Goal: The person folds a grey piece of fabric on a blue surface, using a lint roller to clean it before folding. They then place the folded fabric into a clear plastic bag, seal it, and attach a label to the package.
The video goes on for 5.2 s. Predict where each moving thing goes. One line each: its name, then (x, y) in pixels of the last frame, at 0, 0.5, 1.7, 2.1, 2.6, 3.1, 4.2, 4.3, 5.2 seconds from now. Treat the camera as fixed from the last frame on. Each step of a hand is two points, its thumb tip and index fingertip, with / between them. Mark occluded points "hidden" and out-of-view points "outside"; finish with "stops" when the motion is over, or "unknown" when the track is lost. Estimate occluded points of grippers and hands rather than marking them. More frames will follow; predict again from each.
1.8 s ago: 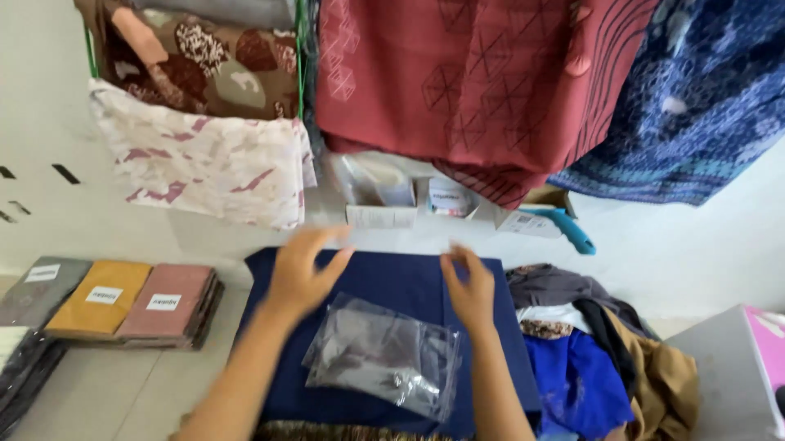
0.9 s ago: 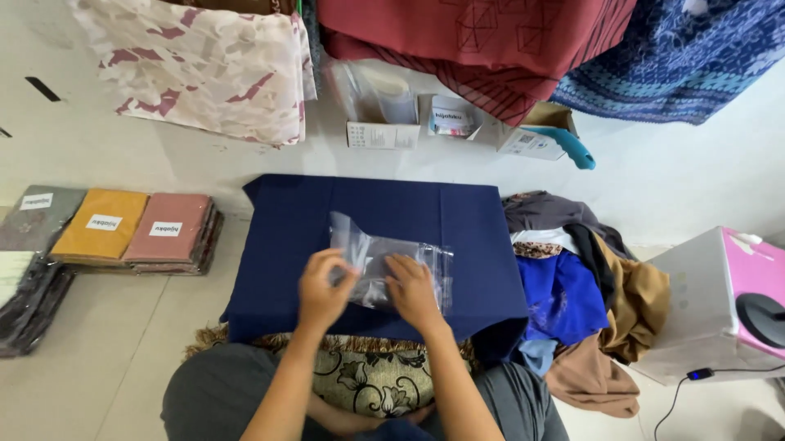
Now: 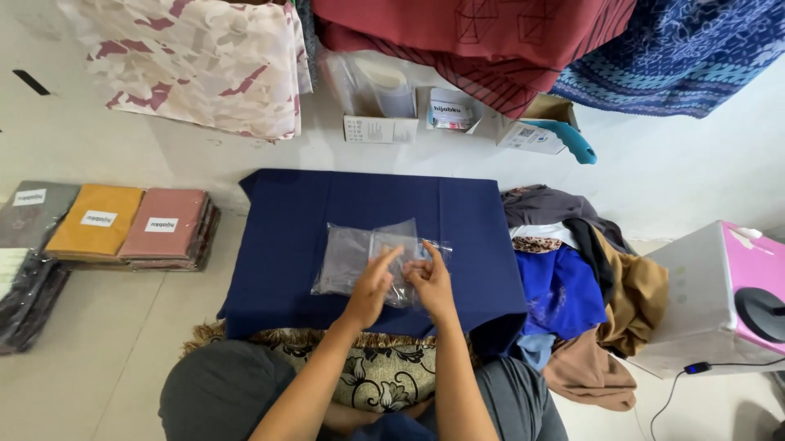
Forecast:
empty clear plastic bag: (395, 255) (395, 265) (368, 265) (369, 268) (369, 266) (365, 275) (358, 282) (361, 289) (378, 96)
left hand: (393, 271)/(402, 248) (380, 246)/(369, 238) (339, 266)/(315, 261) (333, 308)/(328, 254) (344, 295)/(343, 286) (336, 273)/(337, 269) (350, 294)/(350, 291) (350, 297)/(352, 296) (356, 122)/(361, 79)
right hand: (409, 274)/(424, 242) (432, 267)/(441, 242) (354, 317)/(363, 284) (386, 311)/(376, 290) (389, 308)/(378, 284) (402, 272)/(413, 262) (380, 309)/(400, 256) (377, 318)/(383, 265) (417, 74)/(402, 80)

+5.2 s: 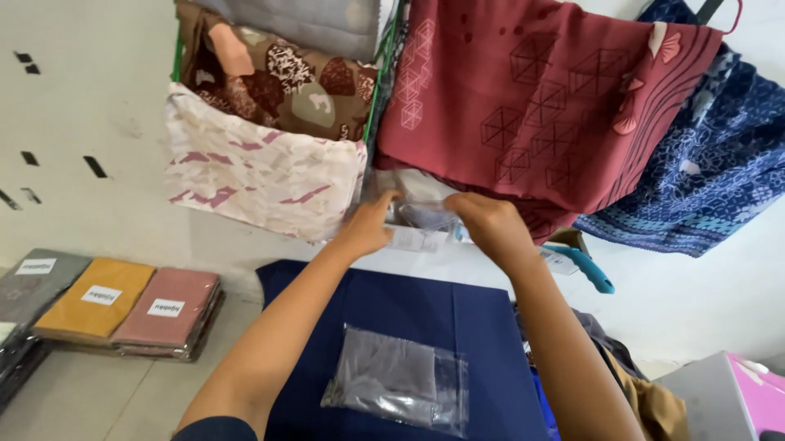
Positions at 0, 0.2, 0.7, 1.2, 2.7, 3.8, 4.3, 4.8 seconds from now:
empty clear plastic bag: (423, 220) (414, 206) (398, 194) (411, 194) (417, 244) stops
left hand: (388, 233)/(397, 197) (383, 222)/(401, 191) (404, 203)/(395, 201) (392, 218)/(388, 212) (305, 407)/(296, 395) (367, 365)/(358, 337) (412, 358)/(404, 331) (389, 360)/(377, 329)
right hand: (457, 205)/(443, 208) (438, 196)/(427, 198) (406, 206)/(400, 161) (416, 213)/(450, 188) outside/(478, 435) (443, 363)/(451, 356) (414, 367)/(423, 344) (396, 376)/(419, 343)

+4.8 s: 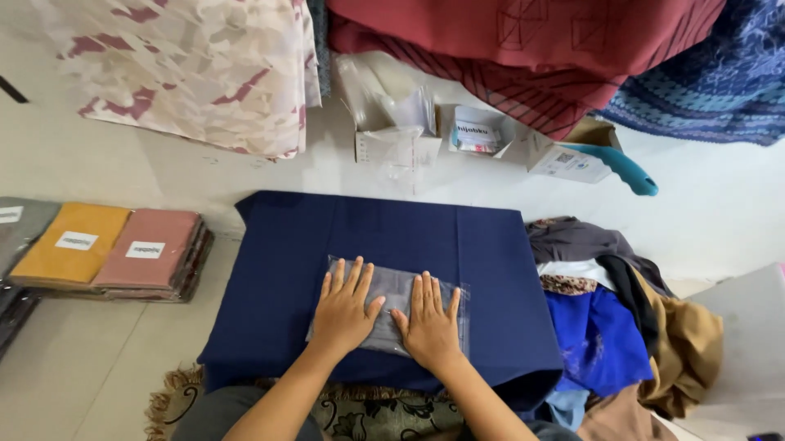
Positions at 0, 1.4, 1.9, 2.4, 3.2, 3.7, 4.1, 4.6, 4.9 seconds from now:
grey folded fabric in a clear plastic bag: (385, 309) (374, 316) (358, 281) (377, 281) (395, 303) stops
left hand: (383, 298)/(369, 265) (401, 278)/(392, 268) (333, 253)/(326, 247) (417, 313)/(414, 301) (389, 304)/(372, 270) (387, 299)/(369, 265) (331, 262)/(325, 243) (319, 257)/(319, 240) (319, 257)/(322, 243)
right hand: (393, 313)/(418, 277) (476, 282)/(486, 263) (411, 240)/(408, 237) (430, 237)/(429, 231) (395, 302)/(416, 270) (405, 279)/(422, 249) (493, 147)/(486, 137) (510, 150)/(499, 155) (501, 137)/(506, 147)

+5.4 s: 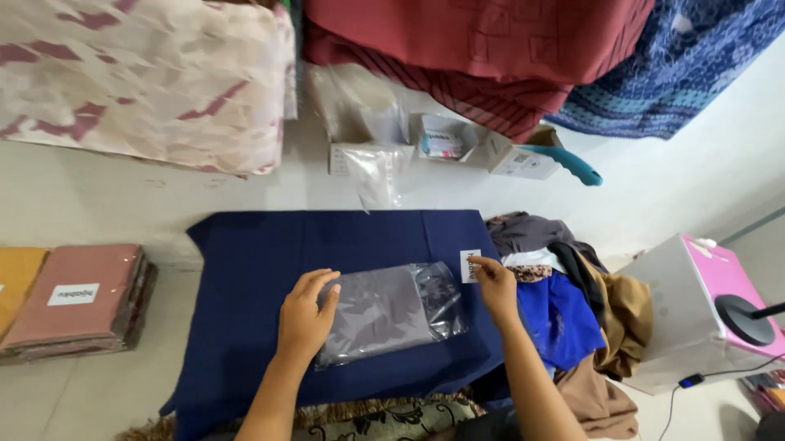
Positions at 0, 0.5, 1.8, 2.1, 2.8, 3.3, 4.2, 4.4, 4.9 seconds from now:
white hijabku label card: (471, 266) (431, 296) (429, 292) (427, 298) (428, 302) (428, 299) (420, 302) (415, 306) (413, 310)
left hand: (337, 286)/(339, 275) (399, 328)/(397, 306) (417, 339)/(418, 314) (420, 336)/(417, 314) (421, 338)/(417, 315) (429, 334)/(427, 313) (427, 330)/(418, 313) (431, 331)/(424, 310) (422, 322)/(416, 293)
right hand: (477, 271)/(469, 260) (436, 298)/(438, 288) (434, 293)/(440, 286) (433, 302)/(437, 291) (437, 310)/(436, 297) (474, 271)/(427, 295) (425, 300)/(430, 292) (422, 300)/(422, 295) (417, 315)/(417, 300)

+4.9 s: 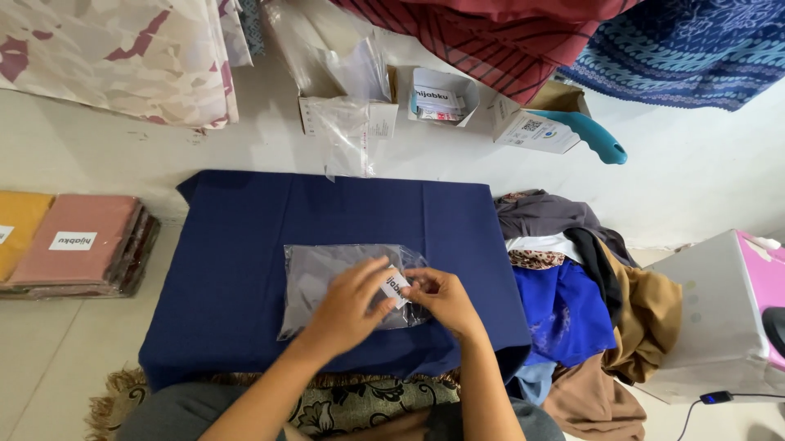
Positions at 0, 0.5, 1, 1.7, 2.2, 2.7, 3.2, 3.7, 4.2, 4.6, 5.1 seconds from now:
white hijabku label card: (396, 287) (382, 286) (380, 286) (377, 287) (373, 287) (373, 290) (366, 287) stops
left hand: (398, 300)/(398, 269) (381, 315)/(369, 268) (382, 313)/(369, 267) (382, 311)/(368, 263) (382, 312)/(370, 263) (381, 311)/(365, 252) (380, 310)/(364, 252) (381, 310)/(364, 252) (378, 309)/(360, 250) (378, 308)/(360, 252) (372, 296)/(362, 259)
right hand: (400, 292)/(403, 276) (397, 292)/(400, 273) (393, 294)/(398, 270) (391, 293)/(398, 271) (385, 294)/(396, 268) (376, 290)/(397, 259) stops

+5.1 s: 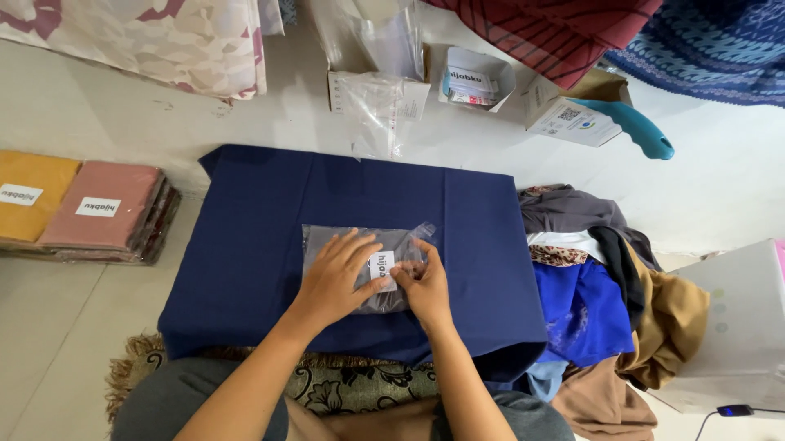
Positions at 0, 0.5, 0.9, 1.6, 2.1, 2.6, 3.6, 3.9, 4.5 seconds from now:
grey folded fabric in a clear plastic bag: (364, 268) (361, 268) (361, 270) (372, 270) (384, 253) (396, 285) (393, 251) (393, 246) (396, 245)
white hijabku label card: (383, 271) (374, 269) (368, 272) (368, 271) (380, 259) (405, 295) hidden hidden hidden
left hand: (390, 282)/(381, 245) (386, 294)/(380, 244) (385, 294)/(380, 245) (390, 270)/(381, 242) (426, 222)/(420, 216) (384, 227)/(379, 221) (351, 300)/(349, 300) (352, 289)/(353, 276) (350, 292)/(341, 281)
right hand: (392, 271)/(414, 241) (386, 271)/(405, 242) (380, 274)/(395, 244) (435, 286)/(462, 258) (463, 294)/(476, 254) (472, 254)/(476, 244) (439, 312)/(431, 307) (437, 292)/(434, 293) (437, 273)/(438, 284)

